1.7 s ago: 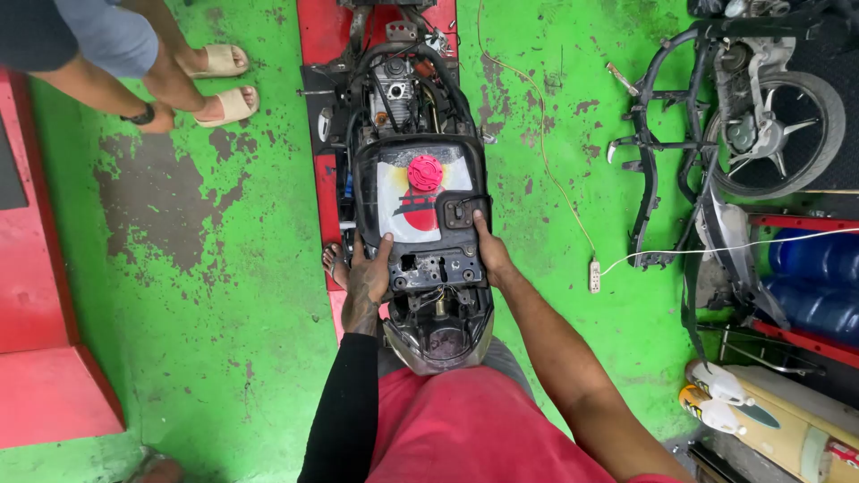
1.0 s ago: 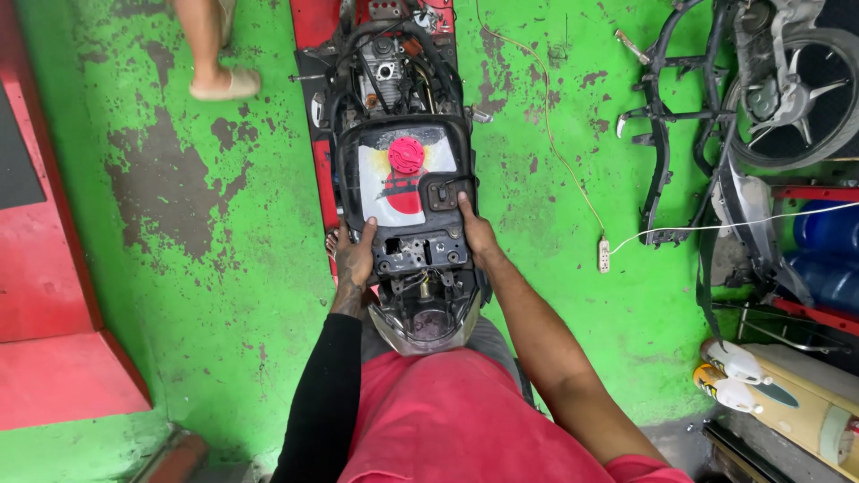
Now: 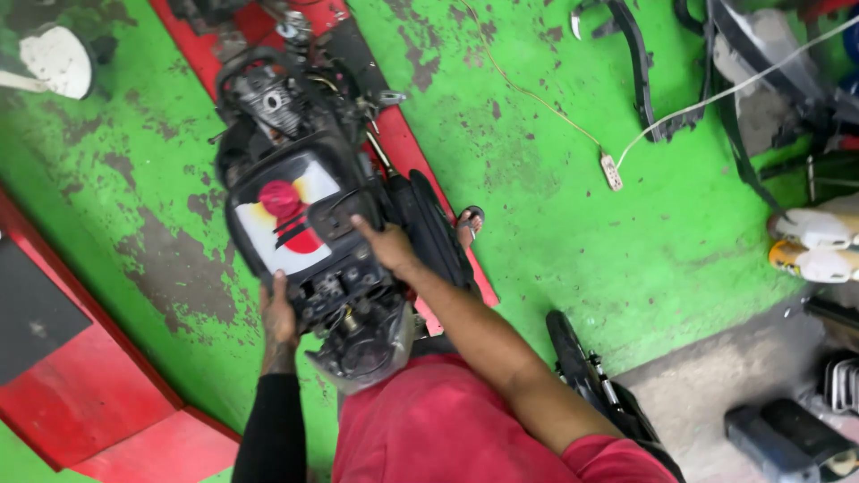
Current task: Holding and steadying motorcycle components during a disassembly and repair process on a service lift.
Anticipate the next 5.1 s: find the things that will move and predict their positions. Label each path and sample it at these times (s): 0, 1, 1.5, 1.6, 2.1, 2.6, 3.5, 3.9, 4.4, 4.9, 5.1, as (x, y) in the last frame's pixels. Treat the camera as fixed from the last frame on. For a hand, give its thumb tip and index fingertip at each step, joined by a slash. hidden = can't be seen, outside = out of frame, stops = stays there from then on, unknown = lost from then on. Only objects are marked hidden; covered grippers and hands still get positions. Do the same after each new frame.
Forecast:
stripped scooter rear frame with black fuel tank: (293, 217) (284, 220) (309, 210) (315, 202) (306, 205) (311, 200) (316, 185) (307, 191) (316, 188) (305, 198) (301, 199)
left hand: (283, 268)/(268, 281) (280, 265)/(264, 279) (294, 260)/(278, 262) (295, 262)/(282, 264) (282, 274)/(279, 268) (297, 268)/(289, 260) (301, 252)/(294, 250) (301, 250)/(296, 244) (300, 247)/(290, 249) (284, 262)/(278, 263) (279, 263)/(275, 263)
right hand: (347, 216)/(364, 236) (343, 227)/(355, 248) (373, 209)/(383, 227) (375, 204)/(387, 225) (360, 204)/(399, 214) (349, 196)/(407, 195) (371, 178)/(423, 159) (341, 194)/(383, 204) (366, 188)/(386, 203) (353, 200)/(382, 217) (353, 197)/(380, 218)

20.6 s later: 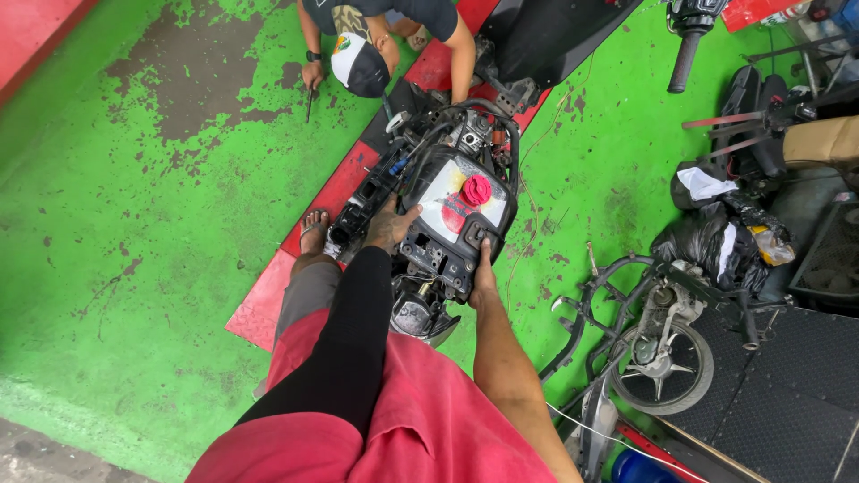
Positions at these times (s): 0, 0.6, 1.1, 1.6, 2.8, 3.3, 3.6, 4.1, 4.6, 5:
stripped scooter rear frame with black fuel tank: (462, 201) (463, 202) (462, 202) (463, 203) (450, 202) (451, 201) (453, 196) (456, 192) (469, 186) (472, 187)
left hand: (422, 206)/(395, 197) (422, 205)/(395, 197) (422, 207)/(394, 198) (413, 206)/(391, 199) (208, 298)/(200, 294) (205, 325)/(202, 331) (207, 322)/(194, 320) (211, 338)/(187, 332) (228, 332)/(204, 329) (227, 329)/(205, 325)
right hand: (485, 234)/(466, 255) (484, 233)/(465, 256) (484, 234)/(465, 255) (485, 235)/(466, 255) (473, 235)/(453, 251) (474, 234)/(450, 246) (477, 232)/(453, 244) (481, 228)/(454, 236) (480, 215)/(461, 226) (483, 217)/(459, 229)

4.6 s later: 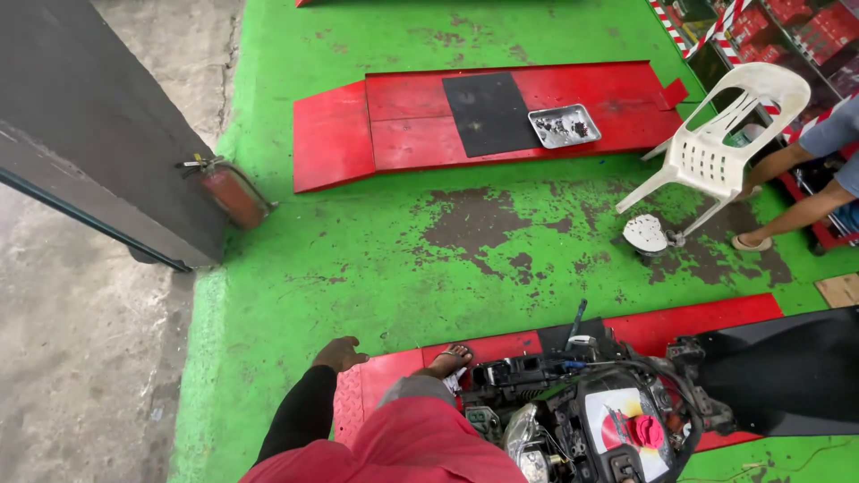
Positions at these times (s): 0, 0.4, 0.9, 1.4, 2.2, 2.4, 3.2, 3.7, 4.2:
left hand: (376, 355)/(362, 341) (379, 352)/(365, 339) (374, 352)/(360, 343) (370, 351)/(358, 343) (368, 352)/(357, 343) (370, 353)/(359, 343) (369, 362)/(353, 353) (372, 369)/(357, 359) (375, 371)/(359, 362)
right hand: (622, 461)/(590, 457) (624, 465)/(586, 459) (626, 476)/(586, 462) (627, 474)/(587, 465) (627, 470)/(590, 464) (628, 470)/(589, 464) (632, 473)/(591, 476) (636, 476)/(596, 477) (637, 479)/(591, 476)

